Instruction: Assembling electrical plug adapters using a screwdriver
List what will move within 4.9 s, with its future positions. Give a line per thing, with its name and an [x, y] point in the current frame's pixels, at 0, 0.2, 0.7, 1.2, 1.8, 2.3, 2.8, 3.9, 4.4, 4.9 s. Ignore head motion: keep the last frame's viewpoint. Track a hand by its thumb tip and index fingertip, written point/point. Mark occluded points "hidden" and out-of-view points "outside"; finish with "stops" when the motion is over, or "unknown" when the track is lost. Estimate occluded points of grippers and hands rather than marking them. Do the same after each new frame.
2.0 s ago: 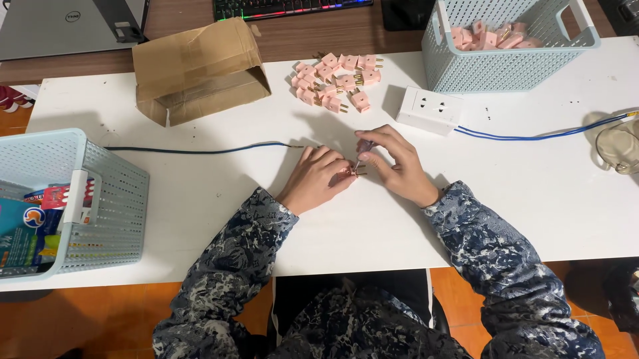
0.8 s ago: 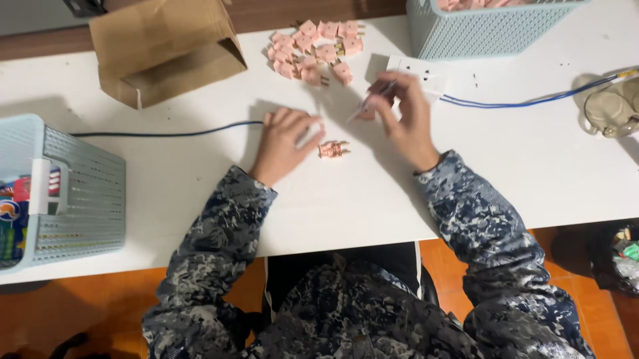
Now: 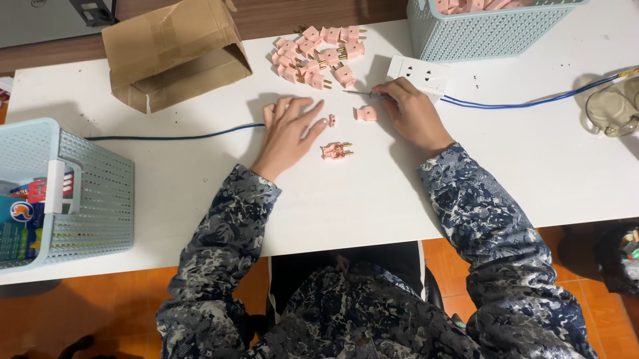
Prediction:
dark blue cable with stripped ends: [190, 138] [190, 138] [187, 138] [197, 139] [200, 143] [201, 144] [204, 145] [206, 146] stops
left hand: [323, 124]/[323, 105] [292, 125]/[293, 104] [275, 133]/[269, 128] [299, 124]/[295, 128] [312, 129]/[307, 134] [311, 127]/[305, 134] [309, 129]/[305, 136] [307, 129]/[303, 136] [322, 151]/[307, 145] [330, 162]/[322, 147]
right hand: [385, 101]/[376, 90] [385, 99]/[375, 89] [361, 118]/[368, 108] [327, 119]/[325, 107] [321, 134]/[321, 130] [322, 135]/[321, 132] [324, 137]/[326, 131] [323, 141]/[325, 124] [347, 146]/[347, 136] [343, 149]/[345, 141]

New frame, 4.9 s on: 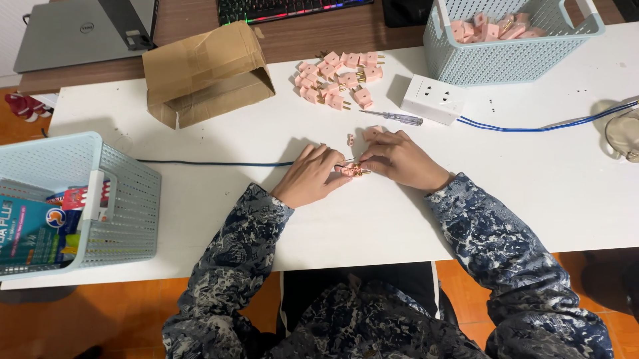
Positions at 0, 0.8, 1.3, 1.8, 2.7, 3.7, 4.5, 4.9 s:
brass plug pin: hidden [357, 162] [351, 160] [349, 159] [350, 157] [364, 145] [355, 156] [355, 157]
left hand: [348, 180]/[341, 166] [343, 175]/[336, 167] [342, 165]/[334, 166] [336, 162]/[334, 161] [346, 161]/[338, 161] [334, 153]/[329, 162] [340, 159]/[329, 167] [341, 162]/[331, 169]
right hand: [361, 168]/[363, 161] [361, 164]/[364, 159] [358, 166]/[358, 160] [352, 162]/[351, 158] [353, 160]/[351, 155] [362, 148]/[362, 141] [359, 157]/[355, 152] [359, 160]/[355, 153]

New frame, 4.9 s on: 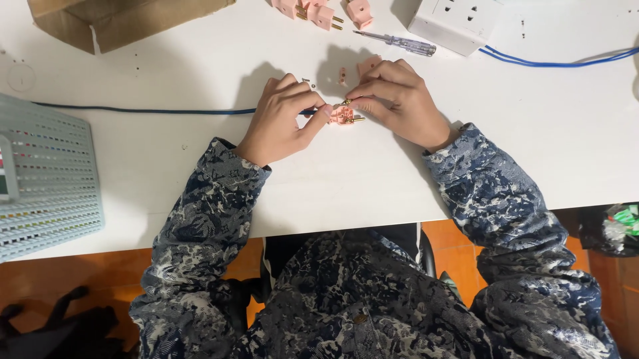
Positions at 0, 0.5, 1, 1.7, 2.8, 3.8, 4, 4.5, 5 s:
left hand: [329, 109]/[316, 117] [330, 112]/[316, 121] [328, 111]/[320, 116] [334, 118]/[338, 98] [331, 125]/[334, 113] [332, 128]/[339, 116] [331, 126]/[337, 111] [331, 128]/[339, 99] [330, 127]/[341, 99]
right hand: [352, 107]/[348, 97] [352, 113]/[346, 98] [349, 112]/[347, 99] [348, 115]/[345, 107] [357, 113]/[352, 107] [357, 118]/[348, 110] [361, 109]/[353, 97] [353, 110]/[353, 107] [367, 79]/[361, 75]

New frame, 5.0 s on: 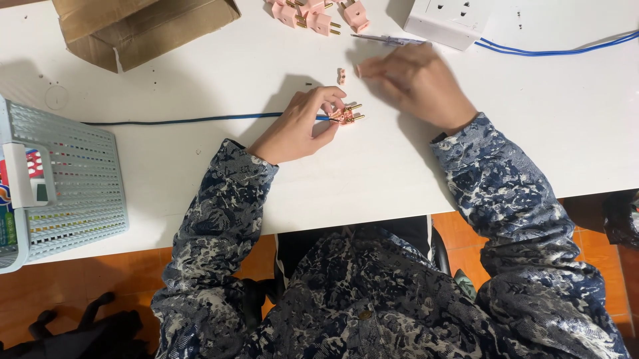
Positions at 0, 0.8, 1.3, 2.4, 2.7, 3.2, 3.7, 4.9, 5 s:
clear-handled tester screwdriver: [395, 40] [409, 18] [368, 63] [358, 85] [356, 83] [355, 86] stops
right hand: [368, 77]/[362, 74] [410, 29]/[418, 14] [372, 66]/[372, 22] [364, 86]/[350, 54] [355, 91]/[354, 50] [351, 93]/[347, 63] [356, 89]/[344, 60] [347, 92]/[346, 68] [351, 93]/[344, 66]

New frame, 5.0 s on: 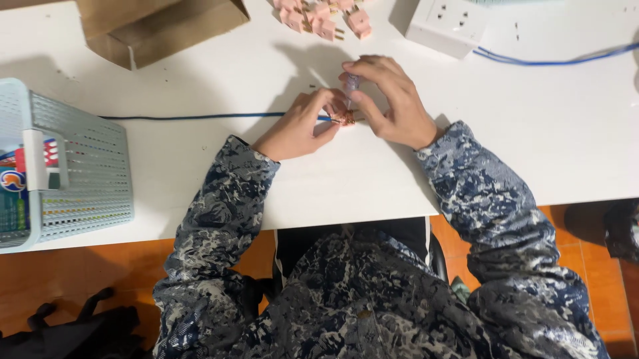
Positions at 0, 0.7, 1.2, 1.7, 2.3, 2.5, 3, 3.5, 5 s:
clear-handled tester screwdriver: [350, 88] [352, 86] [350, 88] [383, 60] [403, 59] [398, 60] [401, 65] stops
left hand: [340, 127]/[344, 105] [337, 129]/[342, 101] [338, 130]/[342, 102] [341, 130]/[346, 91] [342, 127]/[348, 111] [342, 125]/[348, 112] [344, 126]/[343, 116] [342, 126]/[339, 122] [340, 114]/[342, 110]
right hand: [352, 94]/[346, 68] [352, 89]/[349, 62] [351, 92]/[345, 64] [381, 61]/[401, 34] [414, 69]/[406, 55] [400, 70]/[398, 52] [360, 125]/[361, 116] [356, 125]/[359, 118] [350, 117]/[347, 109]

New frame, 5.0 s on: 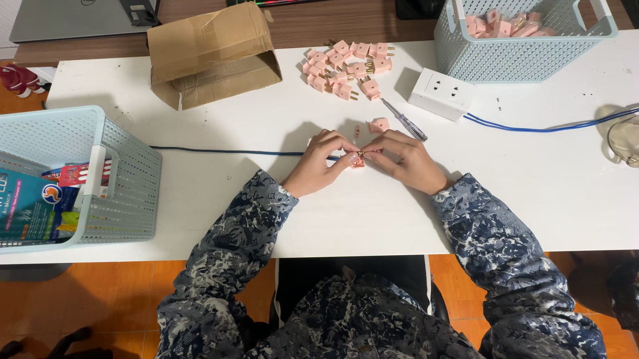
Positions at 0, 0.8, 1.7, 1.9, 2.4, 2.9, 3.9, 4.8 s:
right hand: [365, 157]/[362, 150] [361, 161]/[360, 154] [367, 164]/[370, 160] stops

